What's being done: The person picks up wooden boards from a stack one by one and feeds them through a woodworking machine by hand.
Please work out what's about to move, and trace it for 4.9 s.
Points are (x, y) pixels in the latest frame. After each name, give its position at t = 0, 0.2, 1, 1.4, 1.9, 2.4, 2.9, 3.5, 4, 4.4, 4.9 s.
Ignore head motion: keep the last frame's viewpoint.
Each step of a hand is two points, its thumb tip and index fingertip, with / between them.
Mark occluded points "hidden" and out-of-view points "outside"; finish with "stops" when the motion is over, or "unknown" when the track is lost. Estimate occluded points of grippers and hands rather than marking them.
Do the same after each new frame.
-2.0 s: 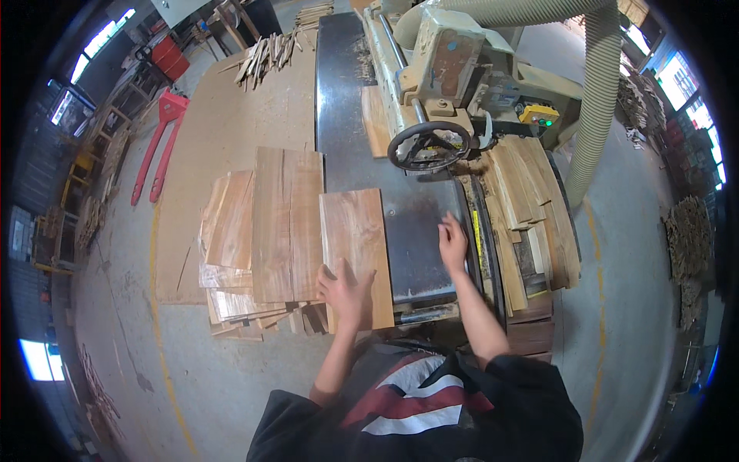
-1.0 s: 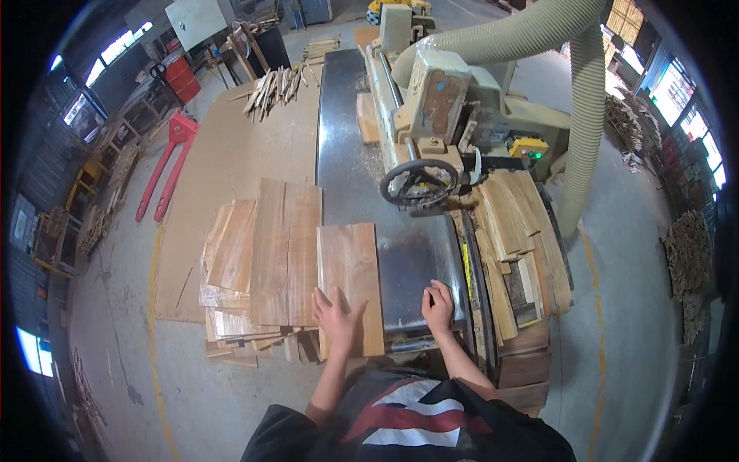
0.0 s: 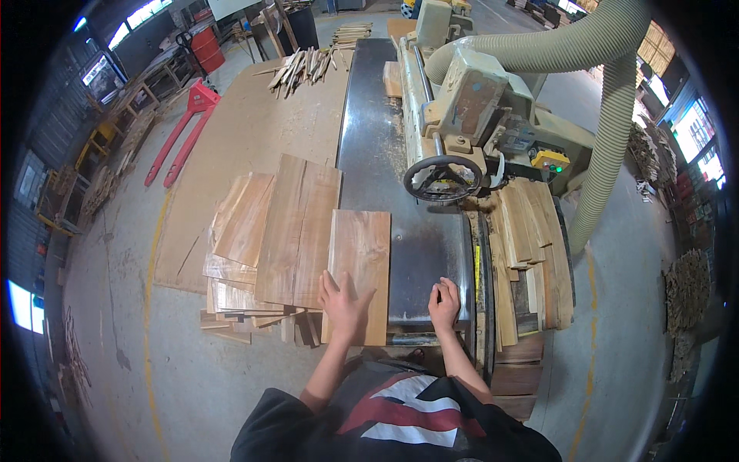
reddish knotted wooden board: (358, 275) (358, 275) (358, 275) (358, 275) (358, 275) (357, 275) (379, 283) (406, 284) (413, 272) stops
left hand: (372, 291)/(346, 274) (372, 292)/(346, 275) (371, 291)/(346, 274) (372, 291)/(346, 275) (371, 290)/(345, 273) (369, 294)/(343, 276) (368, 303)/(351, 292) (373, 338)/(387, 305) (403, 330)/(399, 300) (413, 305)/(391, 281) (417, 310)/(394, 287)
right hand: (436, 287)/(438, 285) (436, 288)/(438, 285) (436, 287)/(437, 285) (436, 287)/(437, 284) (435, 286)/(436, 283) (432, 288)/(433, 287) (431, 289)/(433, 286) (440, 281)/(397, 294) (414, 310)/(424, 292) (423, 298)/(431, 284) (431, 304)/(435, 292)

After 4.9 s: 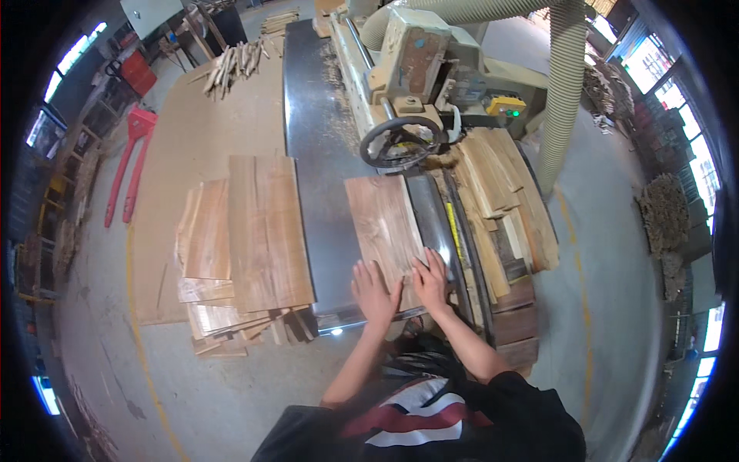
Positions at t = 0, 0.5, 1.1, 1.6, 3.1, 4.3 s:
left hand: (402, 280)/(374, 262) (399, 273)/(373, 253) (391, 272)/(372, 255) (390, 272)/(371, 255) unknown
right hand: (415, 270)/(416, 258) (414, 268)/(415, 256) (414, 268)/(412, 256) (415, 266)/(413, 256) (417, 266)/(414, 256) (414, 297)/(410, 261)

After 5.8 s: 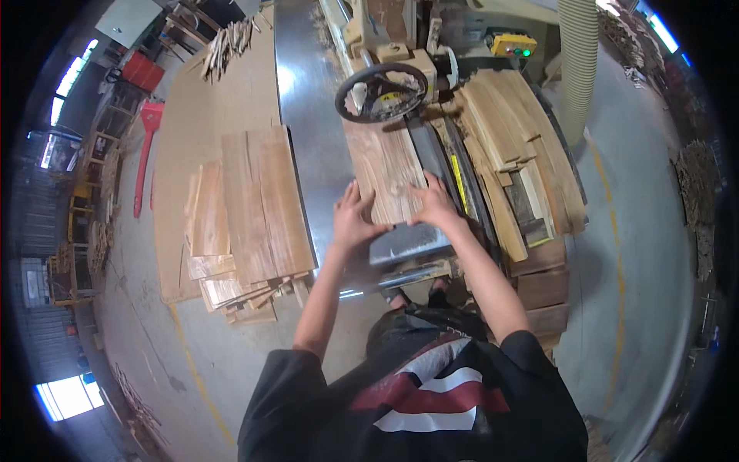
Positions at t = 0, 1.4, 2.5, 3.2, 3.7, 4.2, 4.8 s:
wide wooden board with a dark center streak: (267, 204) (368, 242) (401, 221) (387, 161) (349, 117) (363, 87) (363, 87)
short brown board with a pale edge: (211, 210) (211, 210) (211, 210) (211, 210) (211, 210) (275, 220) (398, 192)
left hand: (389, 230)/(372, 192) (358, 287)/(328, 268) (379, 257)/(349, 247) (367, 202)/(339, 196) (297, 166)/(284, 162) (292, 229)/(262, 223) (412, 213)/(387, 202)
right hand: (413, 226)/(408, 186) (400, 251)/(406, 237) (433, 274)/(442, 250) (425, 222)/(428, 209) (423, 171)/(430, 163) (412, 167)/(419, 157) (423, 236)/(430, 218)

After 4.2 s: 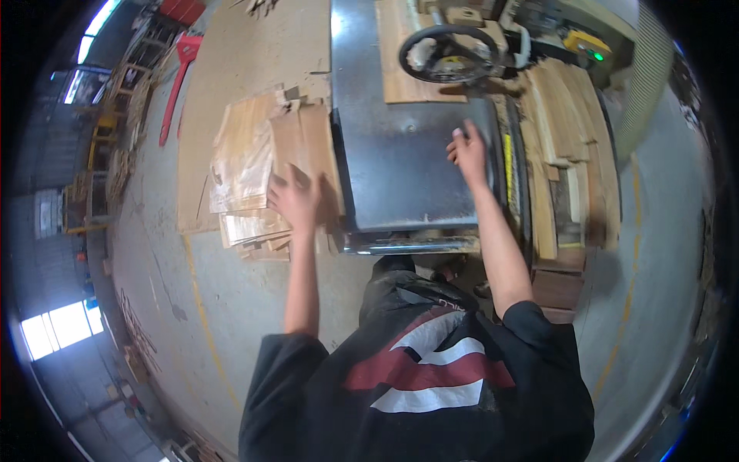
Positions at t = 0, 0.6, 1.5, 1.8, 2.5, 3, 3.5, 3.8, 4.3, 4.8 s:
short brown board with a pale edge: (305, 162) (441, 154) (434, 75) (429, 44) hidden hidden hidden hidden hidden hidden
wide board with jagged notched edges: (241, 150) (241, 150) (241, 150) (245, 149) (345, 162) (367, 190) (458, 199) (454, 199) (420, 225) (439, 181)
short yellowish wooden board: hidden hidden hidden hidden (287, 157) (319, 159) stops
left hand: (322, 173)/(291, 163) (450, 179)/(426, 162) (326, 81)/(327, 83) (210, 156)/(192, 169) (355, 206)/(313, 206) (388, 241)/(367, 230) (437, 282)/(425, 222) (431, 252)/(426, 218) (395, 224)/(387, 208) (437, 198)/(427, 175)
right hand: (458, 132)/(467, 123) (456, 204)/(466, 187) (456, 103)/(461, 97) (450, 129)/(446, 125) (456, 205)/(452, 200) (448, 232)/(438, 233) (472, 248)/(478, 228) (472, 265)/(472, 240) (453, 262)/(467, 229) (459, 225)/(474, 209)

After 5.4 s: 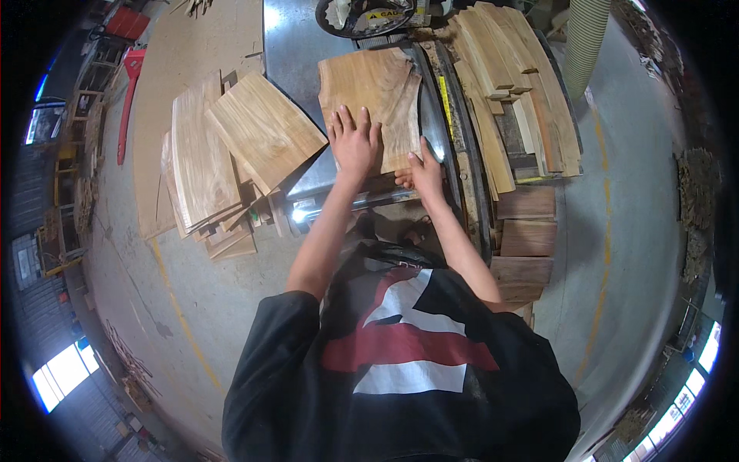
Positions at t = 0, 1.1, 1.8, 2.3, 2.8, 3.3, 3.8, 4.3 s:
wide board with jagged notched edges: (371, 110) (328, 14) outside outside outside outside outside hidden
short yellowish wooden board: (264, 131) (264, 131) (271, 124) (273, 121) (367, 141) (375, 114) (375, 91) (365, 61)
left hand: (378, 125)/(364, 108) (324, 63)/(321, 55) (271, 172)/(255, 173) (292, 174)/(270, 166) (364, 208)/(341, 184) (361, 183)/(337, 157) (363, 157)/(334, 133) (356, 130)/(329, 109)
right hand: (411, 155)/(423, 139) (401, 86)/(412, 76) (395, 56)/(397, 54) (387, 135)/(387, 125) (410, 186)/(420, 167) (409, 165)/(419, 147) (405, 137)/(415, 122) (400, 109)/(409, 97)

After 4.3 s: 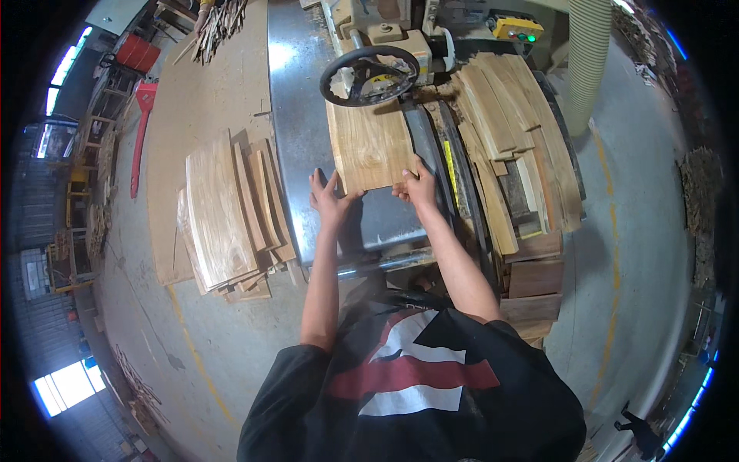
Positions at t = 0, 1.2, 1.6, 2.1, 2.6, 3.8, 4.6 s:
short yellowish wooden board: (369, 133) (304, 49) (304, 49) (304, 49) (304, 49) hidden hidden
long pale board with a white edge: (219, 210) (221, 210) (280, 208) (336, 204) (374, 201) (373, 156) (344, 95)
left hand: (364, 194)/(336, 173) (229, 214)/(210, 224) (314, 250)/(284, 255) (384, 289)/(352, 240) (384, 289)/(372, 235) (384, 242)/(370, 186) (300, 185)/(271, 158)
right hand: (405, 173)/(413, 158) (417, 191)/(414, 184) (405, 202)/(404, 194) (395, 240)/(396, 211) (419, 257)/(427, 235) (419, 210)/(424, 195) (408, 134)/(426, 126)

